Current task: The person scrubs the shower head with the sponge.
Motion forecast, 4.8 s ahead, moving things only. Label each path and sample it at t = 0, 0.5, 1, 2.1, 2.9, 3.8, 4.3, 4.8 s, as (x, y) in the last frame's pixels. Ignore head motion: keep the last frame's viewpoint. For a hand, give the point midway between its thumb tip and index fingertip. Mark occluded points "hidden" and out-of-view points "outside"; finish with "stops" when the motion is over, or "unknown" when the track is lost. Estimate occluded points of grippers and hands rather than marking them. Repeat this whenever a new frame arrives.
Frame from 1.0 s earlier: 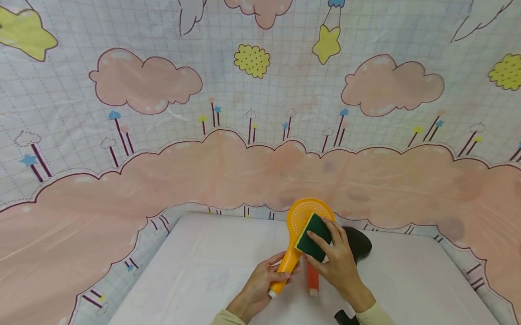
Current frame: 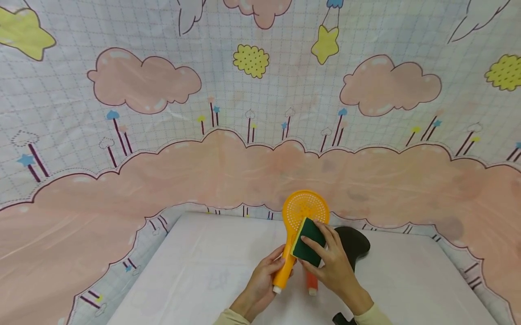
green and yellow sponge: (309, 242) (303, 249) (299, 257) (300, 257) (300, 258) (300, 261) (300, 259) (301, 266)
right hand: (295, 250) (289, 258) (285, 266) (286, 267) (285, 268) (285, 271) (285, 269) (286, 276)

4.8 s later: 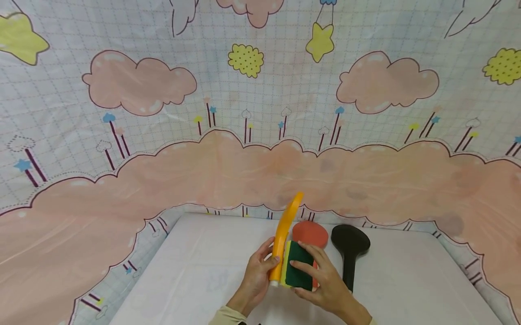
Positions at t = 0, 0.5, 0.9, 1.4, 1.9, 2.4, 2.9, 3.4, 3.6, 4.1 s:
yellow-orange shower head: (283, 230) (273, 231) (266, 235) (267, 241) (268, 245) (271, 247) stops
green and yellow sponge: (299, 265) (313, 261) (327, 261) (342, 260) (353, 262) (358, 263) (368, 265) (377, 266) (382, 267) (383, 272)
left hand: (272, 245) (264, 245) (259, 248) (257, 253) (259, 254) (262, 257) (265, 258) (259, 250) stops
right hand: (284, 275) (300, 272) (312, 269) (329, 268) (339, 268) (344, 269) (353, 269) (363, 269) (366, 267) (368, 271)

